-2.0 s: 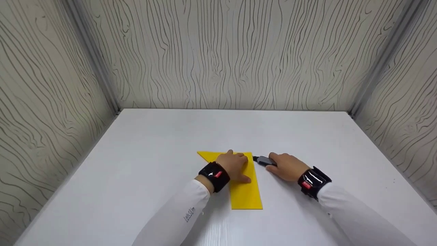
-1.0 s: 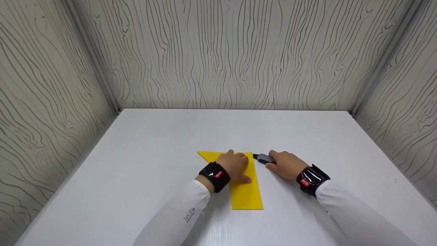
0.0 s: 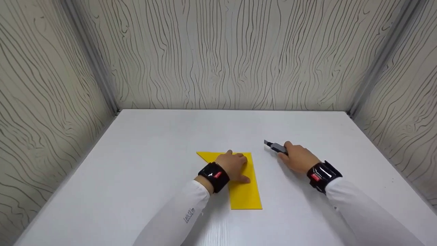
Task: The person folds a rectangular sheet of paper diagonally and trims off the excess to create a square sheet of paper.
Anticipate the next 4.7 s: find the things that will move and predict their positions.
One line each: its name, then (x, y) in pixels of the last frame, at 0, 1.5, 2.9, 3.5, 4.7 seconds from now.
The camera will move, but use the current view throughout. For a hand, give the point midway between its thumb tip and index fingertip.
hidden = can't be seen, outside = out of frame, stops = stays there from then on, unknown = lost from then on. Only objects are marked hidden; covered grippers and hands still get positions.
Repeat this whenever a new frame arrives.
black and gray utility knife: (282, 150) (332, 158) (337, 165) stops
left hand: (253, 177) (253, 177) (233, 178) (232, 182) (233, 186)
right hand: (287, 160) (339, 169) (252, 178) (246, 185) (244, 178)

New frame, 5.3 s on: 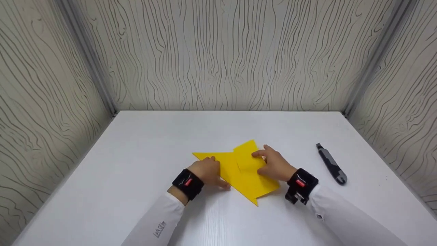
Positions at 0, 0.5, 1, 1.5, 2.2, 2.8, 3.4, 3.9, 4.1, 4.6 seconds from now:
yellow square paper with diagonal crease: (231, 168) (225, 167) (224, 166) (224, 167) (228, 167) (229, 164) (230, 148) (245, 154) (245, 151) (246, 139)
narrow yellow paper strip: (255, 168) (282, 161) (290, 164) (290, 165) (289, 171) stops
left hand: (229, 184) (220, 174) (217, 170) (215, 172) (214, 172) (211, 172) (221, 164) (228, 167) (231, 163) (226, 142)
right hand: (261, 169) (288, 164) (295, 166) (295, 169) (291, 171) (290, 170) (274, 159) (267, 155) (267, 158) (269, 147)

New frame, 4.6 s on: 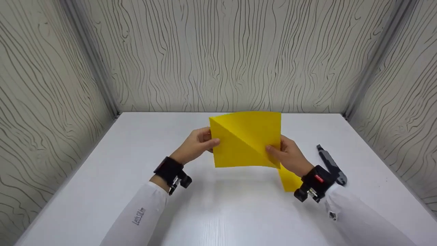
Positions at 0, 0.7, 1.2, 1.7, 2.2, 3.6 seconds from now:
yellow square paper with diagonal crease: (247, 140) (235, 166) (235, 167) (234, 165) stops
left hand: (227, 142) (215, 163) (218, 168) (234, 173) (233, 172) (224, 164)
right hand: (269, 148) (261, 173) (260, 173) (261, 164) (243, 173) (252, 184)

